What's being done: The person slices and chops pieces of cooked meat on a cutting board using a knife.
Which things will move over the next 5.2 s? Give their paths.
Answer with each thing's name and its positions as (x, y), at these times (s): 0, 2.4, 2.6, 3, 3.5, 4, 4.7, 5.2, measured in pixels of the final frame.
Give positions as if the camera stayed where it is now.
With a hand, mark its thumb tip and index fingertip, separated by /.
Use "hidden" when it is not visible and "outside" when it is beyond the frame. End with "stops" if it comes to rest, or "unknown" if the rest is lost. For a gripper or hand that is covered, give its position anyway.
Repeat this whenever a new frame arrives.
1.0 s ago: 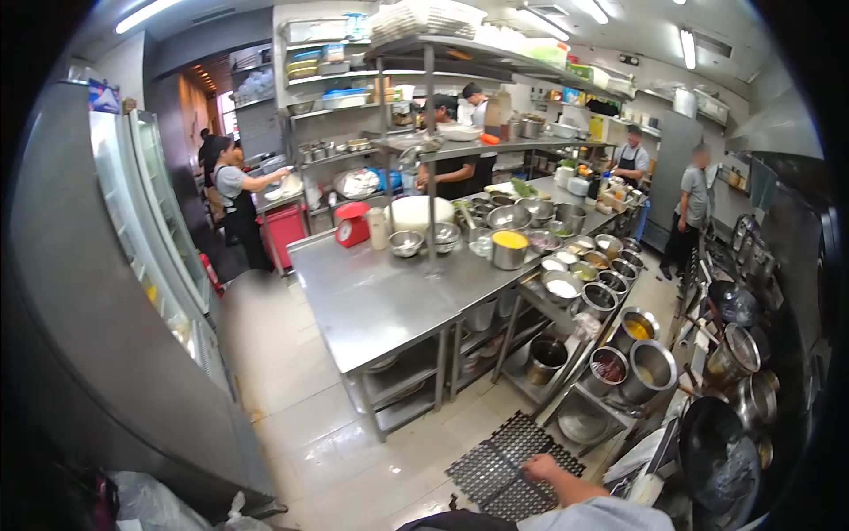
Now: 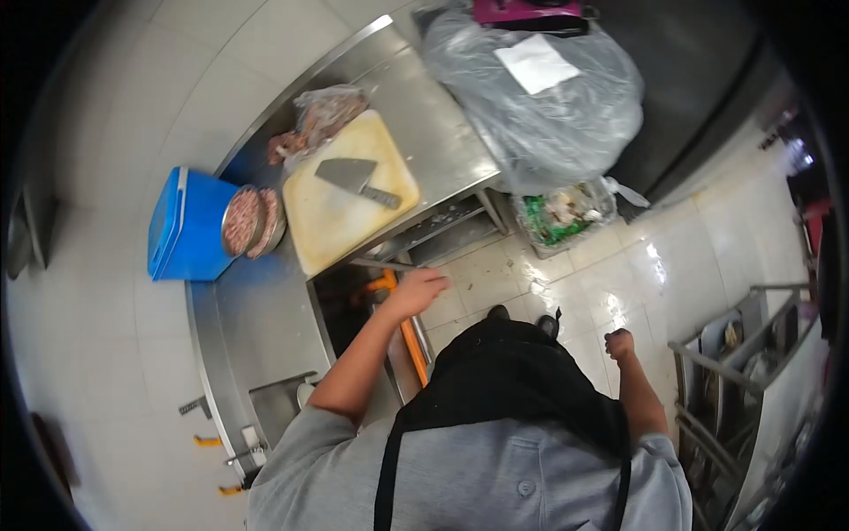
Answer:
large kitchen knife: (353, 178) hidden (343, 173) (375, 127) (312, 163) (314, 172) (321, 182) (345, 180)
strip of cooked meat: hidden hidden hidden (335, 166) (326, 172) (315, 194) (305, 217) (319, 217)

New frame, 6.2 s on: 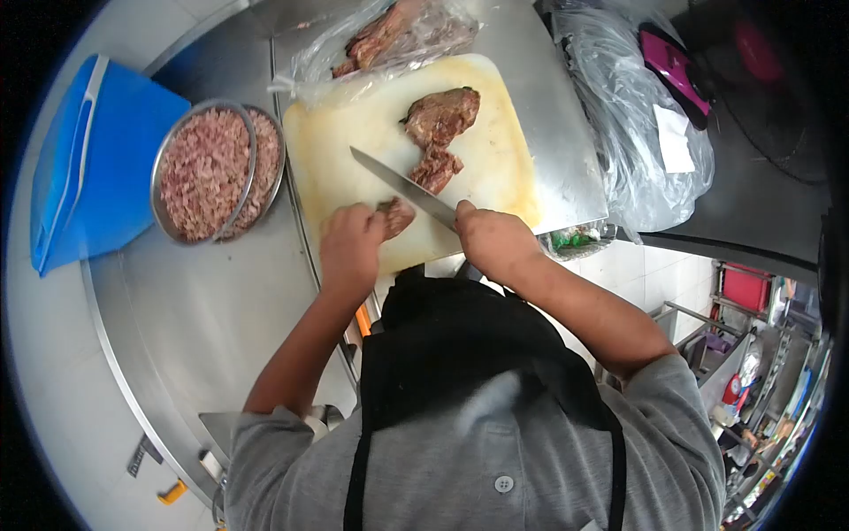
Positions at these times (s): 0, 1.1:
large kitchen knife: (411, 191) (575, 218)
strip of cooked meat: (391, 218) (469, 207)
left hand: (377, 235)/(374, 216) (462, 221)/(465, 206)
right hand: (472, 229)/(471, 224) (591, 269)/(599, 279)

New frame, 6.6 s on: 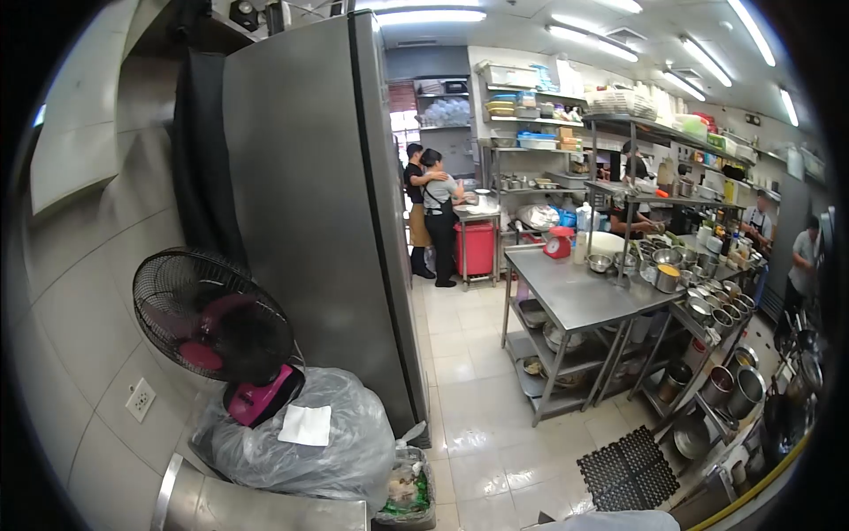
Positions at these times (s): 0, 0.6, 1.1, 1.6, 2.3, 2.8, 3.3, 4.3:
large kitchen knife: hidden hidden (550, 524) (459, 498) (442, 481) outside outside outside

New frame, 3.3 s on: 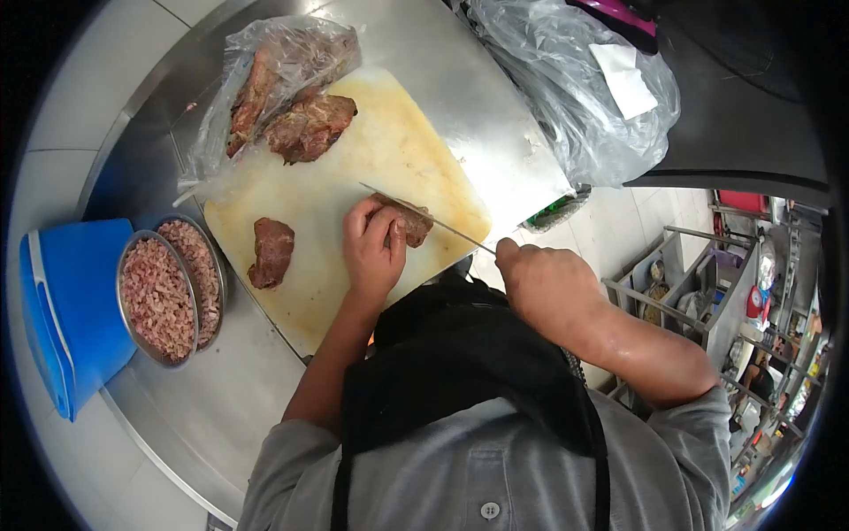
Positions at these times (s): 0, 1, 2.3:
large kitchen knife: (435, 222) (426, 220) (391, 205)
right hand: (521, 271)/(522, 262) (509, 274)/(507, 265) (462, 250)/(461, 242)

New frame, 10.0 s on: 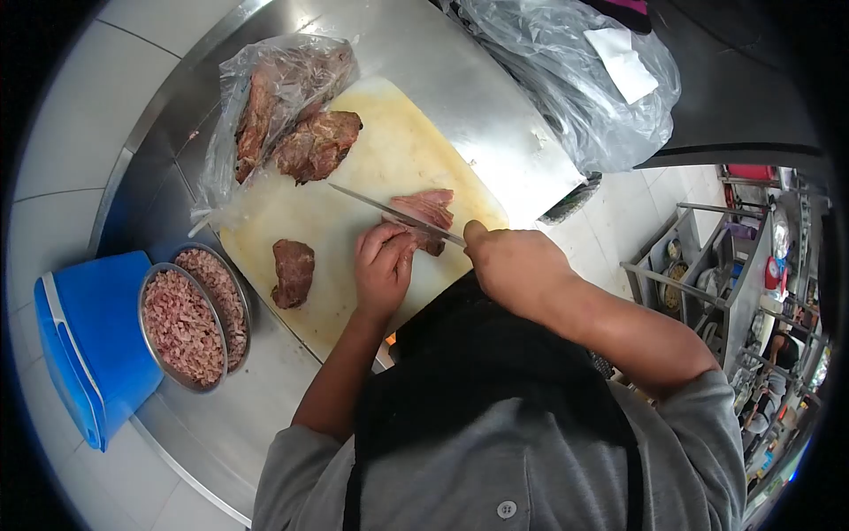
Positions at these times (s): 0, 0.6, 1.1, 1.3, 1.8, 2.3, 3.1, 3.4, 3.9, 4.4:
large kitchen knife: (403, 216) (415, 234) (396, 221) (405, 211) (429, 242) (396, 229) (386, 224) (389, 224) (418, 240) (425, 251)
left hand: (411, 247)/(411, 239) (409, 245)/(407, 238) (408, 248)/(409, 241) (410, 248)/(408, 242) (406, 245)/(405, 240) (401, 246)/(400, 240) (392, 244)/(389, 234) (396, 248)/(392, 237) (391, 246)/(392, 234) (398, 249)/(400, 245)
right hand: (482, 255)/(487, 248) (505, 280)/(502, 268) (469, 256)/(468, 247) (483, 252)/(485, 244) (513, 287)/(511, 276) (465, 271)/(462, 260) (447, 258)/(446, 253) (448, 259)/(447, 256) (465, 264)/(464, 258) (513, 287)/(506, 276)

